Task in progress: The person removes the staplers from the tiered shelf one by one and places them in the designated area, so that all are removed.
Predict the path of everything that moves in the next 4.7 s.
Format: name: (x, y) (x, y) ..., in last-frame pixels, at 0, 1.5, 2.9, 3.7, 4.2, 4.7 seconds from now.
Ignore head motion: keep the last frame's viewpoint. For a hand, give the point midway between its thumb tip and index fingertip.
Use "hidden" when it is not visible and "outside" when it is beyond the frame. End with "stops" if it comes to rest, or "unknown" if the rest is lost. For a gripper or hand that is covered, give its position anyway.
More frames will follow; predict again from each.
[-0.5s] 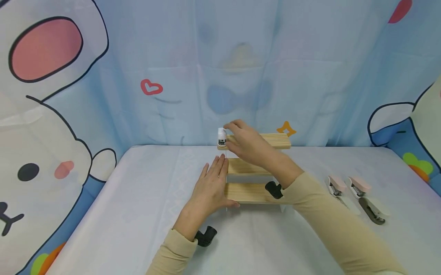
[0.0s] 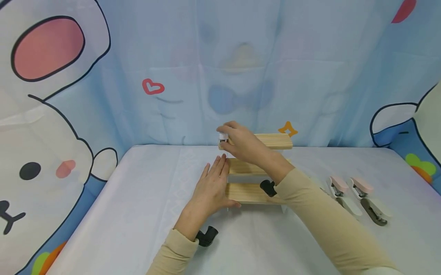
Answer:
small white stapler: (223, 137) (247, 139) (278, 151) (299, 166) (312, 176) (326, 191)
right hand: (231, 138) (253, 139) (282, 151) (302, 164) (314, 175) (325, 188)

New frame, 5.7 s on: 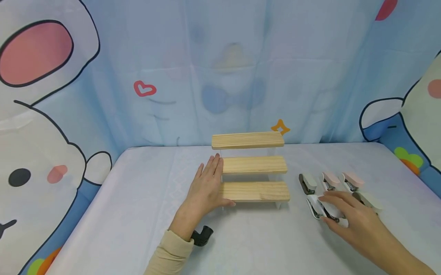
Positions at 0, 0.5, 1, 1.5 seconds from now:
small white stapler: (331, 210) (334, 221) (331, 232) hidden
right hand: (329, 208) (331, 219) (329, 232) unknown

